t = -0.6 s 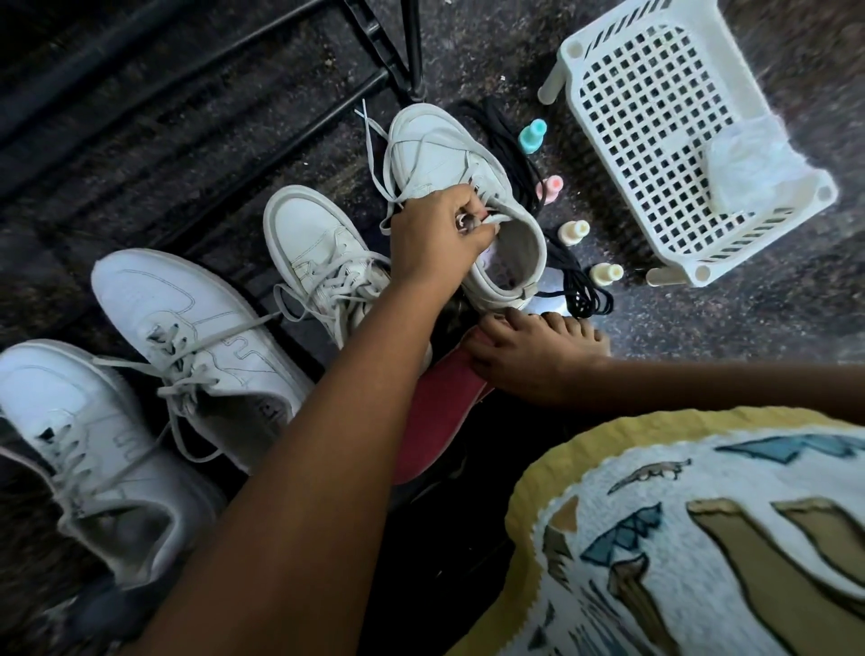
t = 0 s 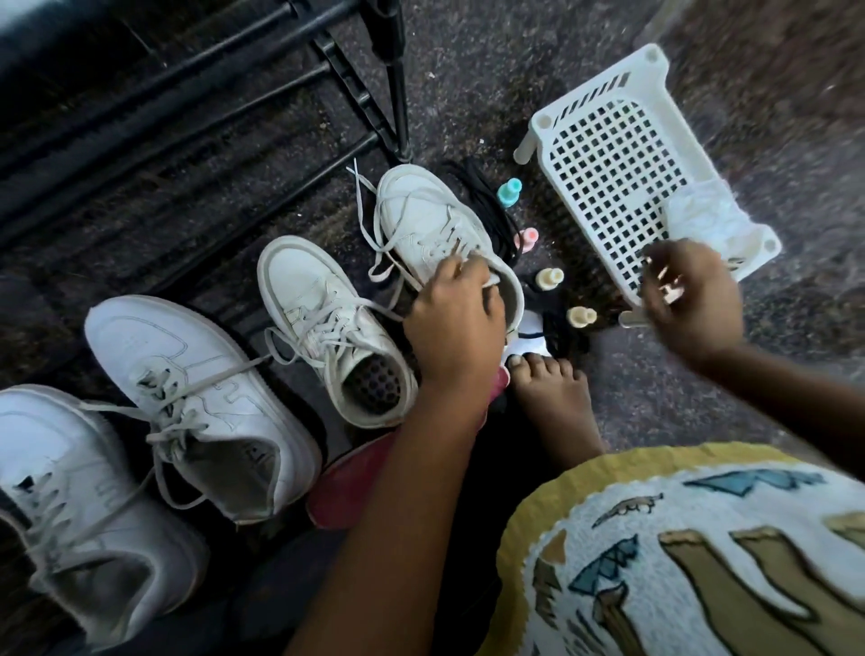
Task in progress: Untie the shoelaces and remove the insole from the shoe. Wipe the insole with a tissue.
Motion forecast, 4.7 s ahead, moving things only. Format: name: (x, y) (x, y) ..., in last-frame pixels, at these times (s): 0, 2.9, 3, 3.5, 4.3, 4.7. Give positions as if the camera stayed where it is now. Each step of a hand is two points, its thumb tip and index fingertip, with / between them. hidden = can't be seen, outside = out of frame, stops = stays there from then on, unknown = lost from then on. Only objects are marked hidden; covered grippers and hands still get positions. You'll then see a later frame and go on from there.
off-white lace-up sneaker: (439, 241) (459, 280) stops

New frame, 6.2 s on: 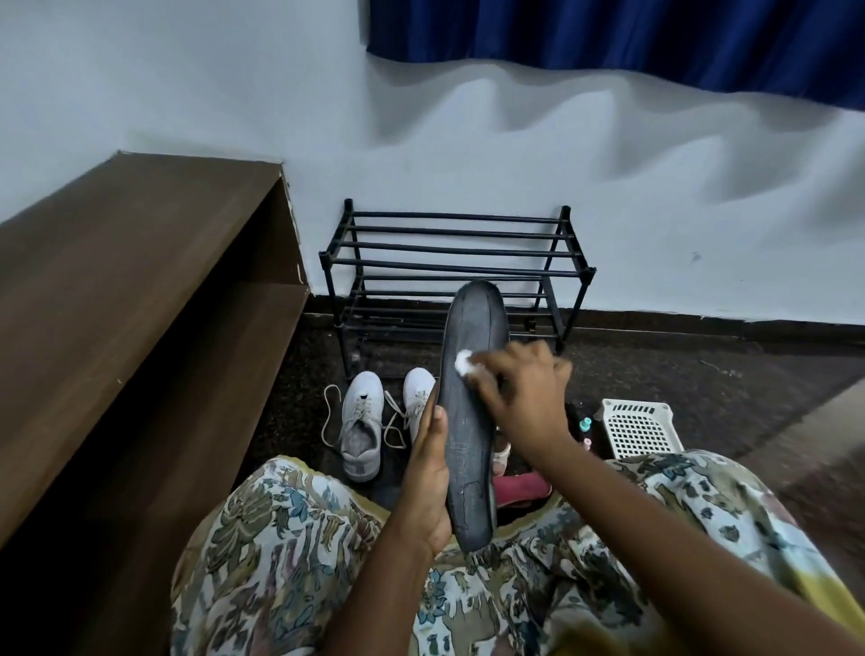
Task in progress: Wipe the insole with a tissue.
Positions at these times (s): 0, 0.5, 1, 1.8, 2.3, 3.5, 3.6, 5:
dark grey insole: (470, 413) (480, 412) (464, 397) (471, 414) (461, 410) (493, 418) (492, 420) (372, 465)
white tissue: (465, 363) (487, 306) (447, 438) (468, 366) (432, 369) (513, 301) (499, 312) (480, 389)
left hand: (447, 407)/(473, 396) (449, 406)/(503, 425) (426, 402)/(486, 413) (439, 405)/(487, 412) (432, 402)/(478, 405) (463, 411)/(505, 420) (462, 410)/(505, 422) (360, 509)/(343, 519)
right hand: (475, 364)/(469, 358) (490, 307)/(494, 302) (460, 445)/(450, 437) (477, 369)/(473, 361) (443, 375)/(436, 370) (519, 302)/(515, 294) (503, 316)/(498, 305) (482, 388)/(481, 377)

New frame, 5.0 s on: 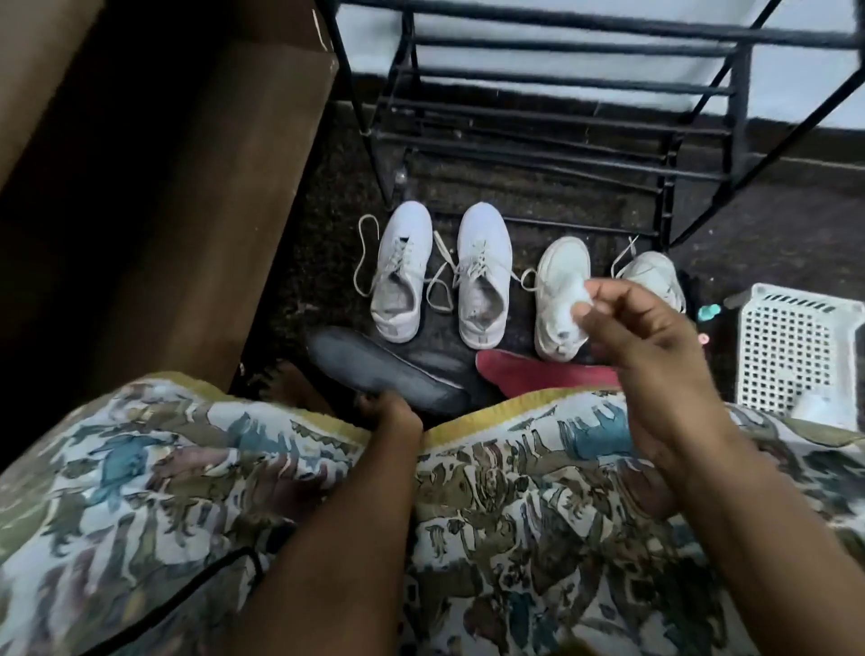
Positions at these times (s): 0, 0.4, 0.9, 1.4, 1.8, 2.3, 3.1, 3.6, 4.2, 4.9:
dark grey insole: (449, 369) (449, 369) (461, 362) (458, 363) (448, 309) (387, 319) (461, 572) outside (512, 621) (445, 606)
white tissue: (569, 311) (553, 312) (545, 322) (547, 317) (580, 300) (472, 372) (417, 648) (620, 221) (498, 409) (532, 376)
left hand: (380, 395)/(363, 397) (394, 416)/(399, 414) (426, 378)/(408, 385) (421, 383)/(416, 380) (406, 294)/(396, 287) (275, 178)/(261, 213) (413, 416)/(538, 395) (533, 630)/(662, 565) (485, 484)/(622, 456) (437, 451)/(573, 507)
right hand: (574, 308)/(577, 290) (565, 315)/(558, 303) (563, 321)/(546, 306) (567, 316)/(554, 305) (589, 286)/(585, 282) (468, 358)/(477, 366) outside/(434, 636) (643, 217)/(640, 179) (507, 432)/(512, 378) (554, 390)/(546, 353)

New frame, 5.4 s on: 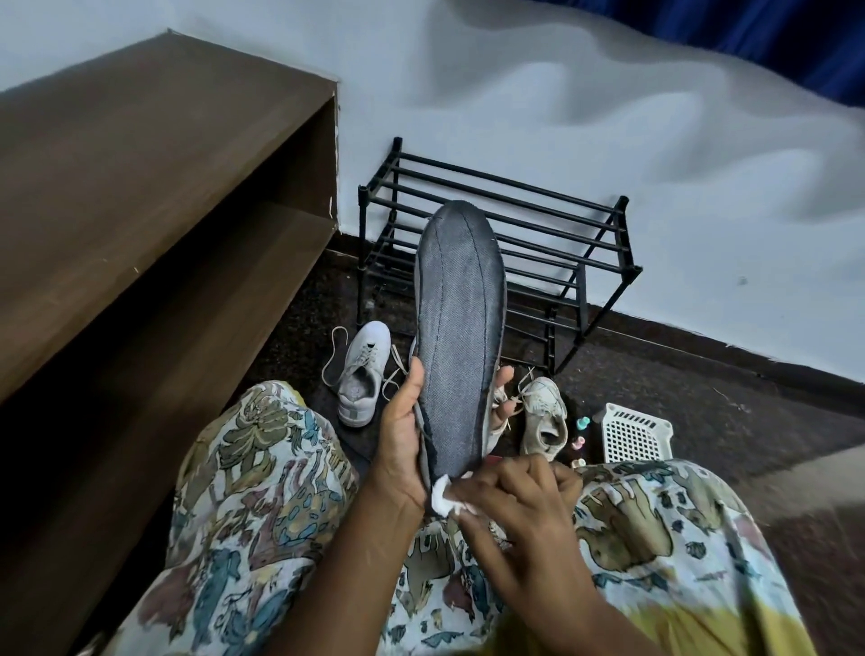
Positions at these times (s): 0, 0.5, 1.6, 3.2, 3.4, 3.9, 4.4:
dark grey insole: (458, 349) (491, 346) (463, 345) (384, 455) (373, 448) stops
pink insole: (476, 463) (476, 463) (476, 463) (476, 463) (476, 463) (477, 459) (470, 403)
white tissue: (445, 496) (446, 382) (458, 438) hidden hidden hidden (544, 320)
left hand: (430, 364)/(500, 372) (446, 356)/(527, 380) (458, 372)/(486, 379) (392, 491)/(386, 493) (441, 472)/(430, 473) (444, 475)/(440, 478) (439, 400)/(434, 402)
right hand: (455, 502)/(444, 485) (459, 383)/(448, 369) (470, 443)/(456, 433) (549, 445)/(543, 447) (542, 463)/(543, 463) (565, 461)/(570, 463) (542, 320)/(545, 317)

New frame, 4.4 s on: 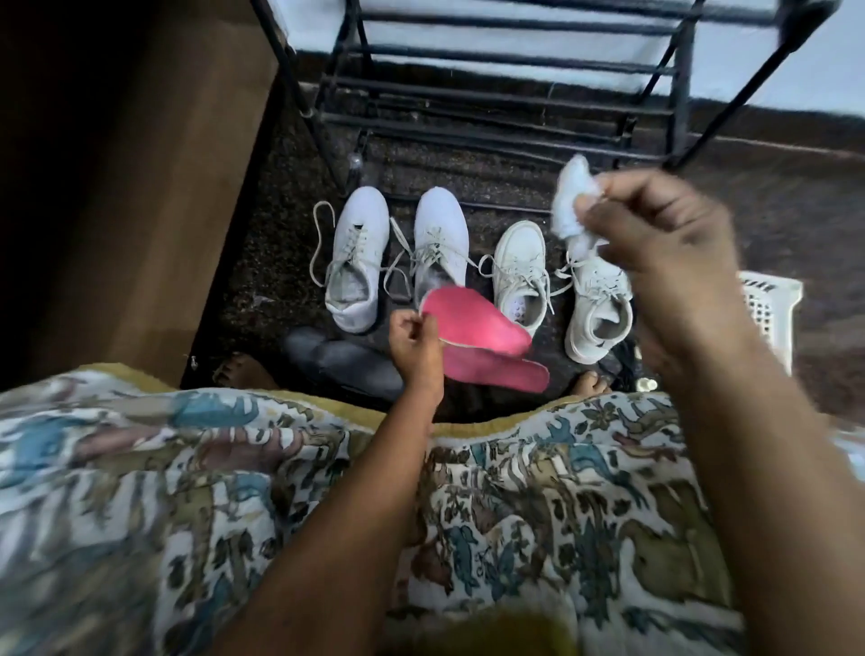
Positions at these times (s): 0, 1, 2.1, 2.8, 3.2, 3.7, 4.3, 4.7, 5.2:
pink insole: (473, 321) (350, 495) (363, 540) (360, 590) (380, 543) (280, 487) (247, 437) (313, 369) (448, 344)
white tissue: (574, 203) outside (250, 636) (274, 351) (350, 427) outside outside (412, 499) (501, 359)
left hand: (434, 316)/(424, 321) (273, 452)/(439, 510) (227, 533)/(447, 476) outside/(461, 547) (248, 579)/(451, 465) (118, 549)/(370, 469) (15, 528)/(298, 349) (206, 372)/(265, 313) (330, 384)/(370, 376)
right hand: (570, 200)/(576, 197) outside outside/(270, 604) (287, 377)/(297, 325) (356, 456)/(356, 387) outside outside (401, 501)/(381, 478) (503, 362)/(499, 359)

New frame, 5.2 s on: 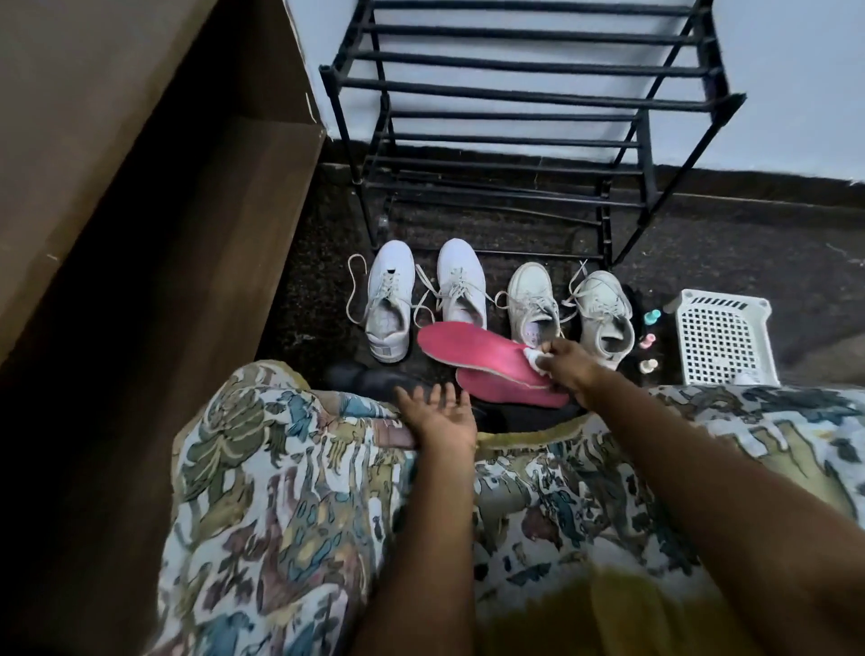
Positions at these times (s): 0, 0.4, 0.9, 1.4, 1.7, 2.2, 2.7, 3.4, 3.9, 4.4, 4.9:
pink insole: (487, 354) (472, 414) (479, 420) (479, 420) (479, 420) (479, 420) hidden hidden hidden hidden hidden
pink insole: (511, 390) (511, 390) (510, 382) (507, 389) (520, 386) (517, 285) (495, 365) (513, 358) (530, 379) (551, 399) (495, 342)
white tissue: (537, 360) (516, 414) (539, 395) (548, 401) (559, 400) (570, 352) (507, 519) (496, 467) (499, 309) (607, 192) (489, 451)
left hand: (401, 381)/(426, 380) (419, 399)/(435, 416) (433, 403)/(445, 424) (432, 403)/(440, 421) (436, 391)/(441, 407) (475, 319)/(489, 337) (495, 401)/(593, 390) (479, 348)/(582, 356) (508, 353)/(597, 340) (536, 418)/(628, 394) (465, 348)/(586, 366)
right hand: (538, 364)/(535, 360) (514, 418)/(516, 415) (533, 391)/(541, 400) (544, 397)/(550, 403) (561, 396)/(566, 394) (564, 353)/(559, 347) (523, 533)/(509, 500) (518, 487)/(494, 451) (515, 325)/(499, 303) (603, 190)/(589, 166) (513, 471)/(480, 438)

